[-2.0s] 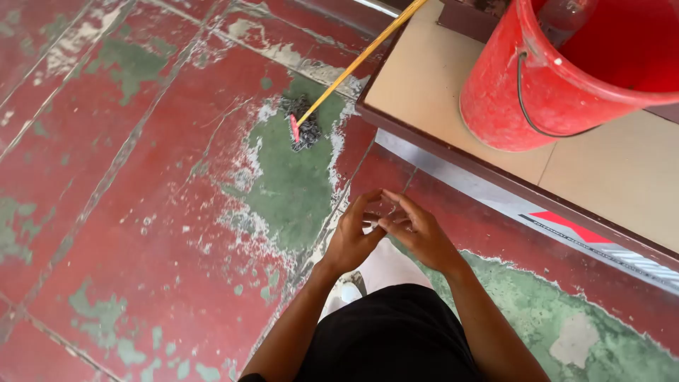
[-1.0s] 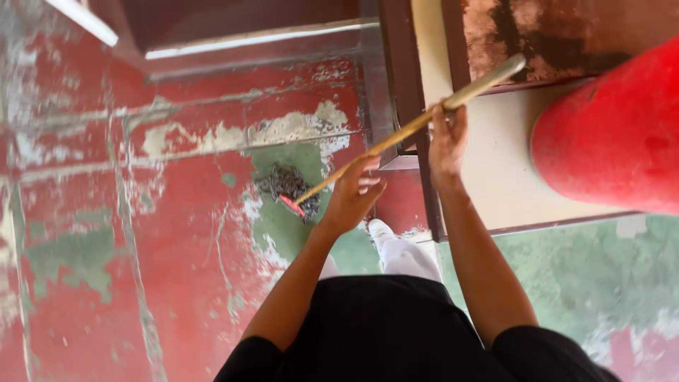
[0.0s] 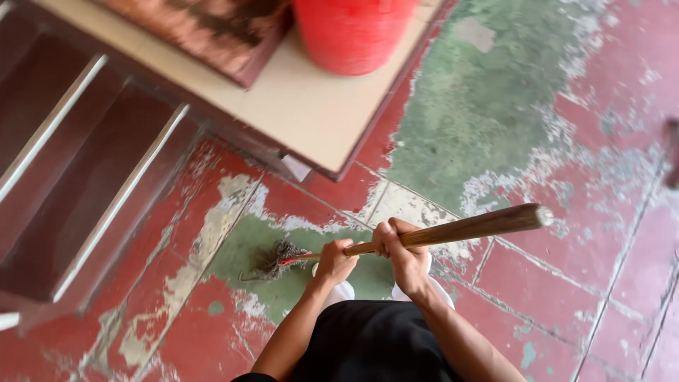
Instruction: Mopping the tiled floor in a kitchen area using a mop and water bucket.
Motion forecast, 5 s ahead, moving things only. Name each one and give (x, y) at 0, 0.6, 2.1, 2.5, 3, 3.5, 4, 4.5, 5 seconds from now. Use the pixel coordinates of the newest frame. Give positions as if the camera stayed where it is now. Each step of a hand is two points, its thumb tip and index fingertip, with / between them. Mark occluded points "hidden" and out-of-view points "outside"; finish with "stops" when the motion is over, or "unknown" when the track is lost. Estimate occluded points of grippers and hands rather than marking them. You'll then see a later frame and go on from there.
string mop with wooden handle: (359, 249) (528, 190) outside outside outside outside outside outside outside
left hand: (362, 244)/(350, 255) (578, 174)/(556, 177) outside outside outside outside outside outside outside
right hand: (384, 224)/(388, 247) outside outside outside outside outside outside outside outside

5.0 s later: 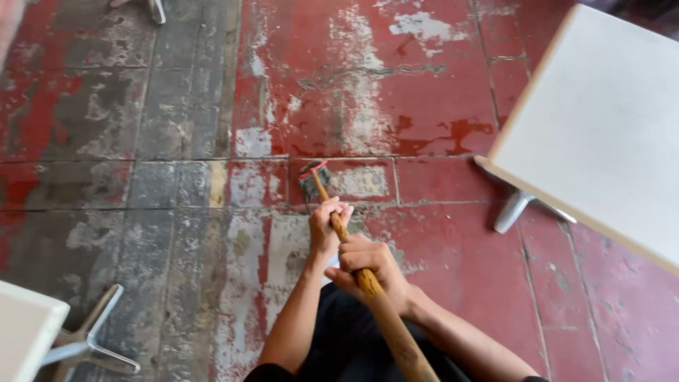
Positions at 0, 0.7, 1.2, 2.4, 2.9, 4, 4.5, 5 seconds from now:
string mop with wooden handle: (339, 227) outside outside outside outside outside outside outside
left hand: (350, 206)/(340, 213) outside outside outside outside outside outside outside
right hand: (329, 271)/(358, 276) outside outside outside outside outside outside outside

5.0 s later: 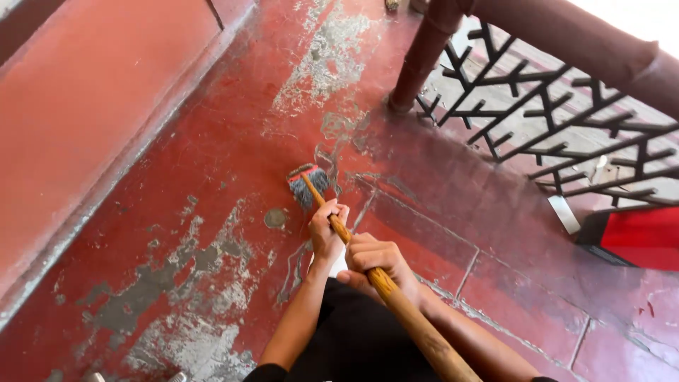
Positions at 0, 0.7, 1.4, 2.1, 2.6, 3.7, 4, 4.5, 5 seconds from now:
string mop with wooden handle: (341, 229) outside outside outside outside outside outside outside outside
left hand: (346, 206)/(340, 215) outside outside outside outside outside outside outside outside
right hand: (337, 277)/(365, 277) outside outside outside outside outside outside outside outside

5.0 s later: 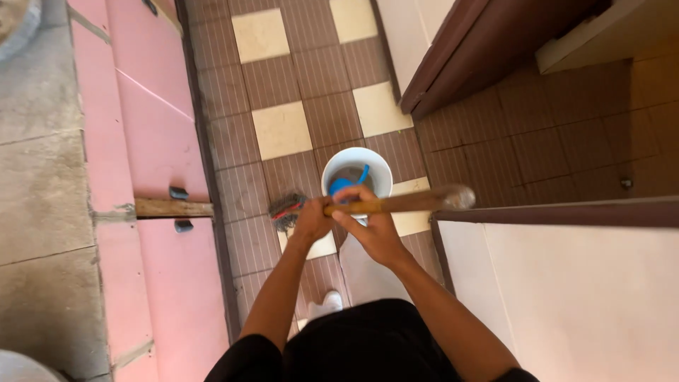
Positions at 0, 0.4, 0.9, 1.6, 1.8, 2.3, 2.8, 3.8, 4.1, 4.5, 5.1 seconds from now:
string mop with wooden handle: (332, 209) (343, 151) (355, 143) (352, 148) (344, 156) (343, 156) (357, 143) (435, 136) (448, 134) (446, 146) (444, 155)
white plastic bucket with blue dipper: (356, 180) (356, 180) (356, 180) (356, 180) (354, 192) (350, 193) (363, 186) (480, 159) (488, 153) (481, 154) (481, 154)
left hand: (339, 214)/(334, 208) (346, 159)/(343, 157) (355, 151)/(352, 154) (353, 153)/(350, 154) (340, 161)/(342, 156) (337, 161)/(341, 146) (355, 151)/(357, 143) (438, 137)/(436, 139) (452, 136)/(442, 141) (447, 147)/(438, 152) (417, 183)/(416, 188)
right hand: (337, 214)/(339, 201) (343, 143)/(340, 139) (349, 142)/(353, 136) (384, 181)/(396, 180) (384, 187)/(396, 186) (383, 196)/(392, 190) (401, 194)/(403, 185) (478, 179)/(482, 182) (486, 176)/(483, 182) (524, 128)/(513, 125) (547, 146)/(532, 150)

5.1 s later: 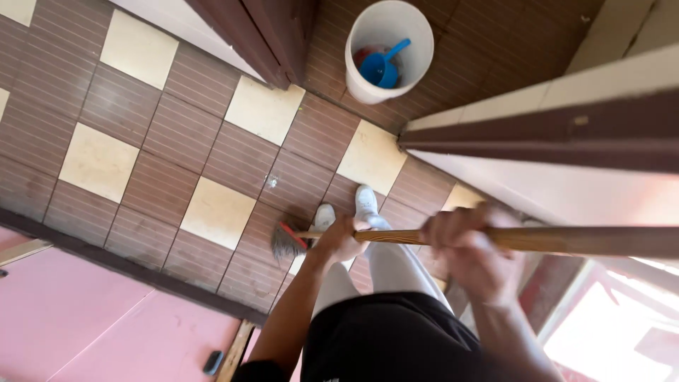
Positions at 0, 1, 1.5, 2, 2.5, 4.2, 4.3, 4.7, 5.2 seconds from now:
string mop with wooden handle: (371, 236) (575, 247) (532, 262) (461, 179) (450, 165) (465, 200) (488, 205) (496, 234) (500, 249)
left hand: (371, 234)/(373, 235) (668, 272)/(613, 273) (491, 205)/(477, 201) (445, 169)/(440, 149) (425, 153)/(432, 132) (472, 170)/(482, 164) (475, 165)/(485, 160) (461, 189)/(469, 187) (455, 186)/(462, 184)
right hand: (477, 239)/(463, 249) outside outside (520, 243)/(501, 255) (492, 201)/(488, 227) unknown

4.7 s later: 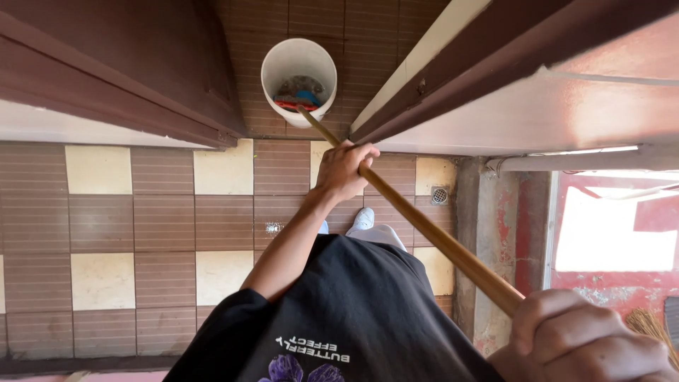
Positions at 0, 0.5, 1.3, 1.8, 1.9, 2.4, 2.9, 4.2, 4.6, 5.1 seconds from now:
string mop with wooden handle: (377, 183) (380, 192) (399, 178) (388, 200) (389, 205) (400, 278) outside (293, 339) (287, 377) outside
left hand: (368, 161)/(375, 157) (365, 161)/(371, 157) (389, 161)/(401, 150) (382, 186)/(394, 176) (385, 184)/(396, 177) (413, 258)/(423, 258) outside (304, 322)/(290, 327) (302, 360)/(293, 358) outside
right hand: (572, 377)/outside outside/(561, 381) (491, 299)/(483, 293) (458, 323)/(459, 317) (465, 337)/(464, 326) outside outside outside/(267, 369) outside outside

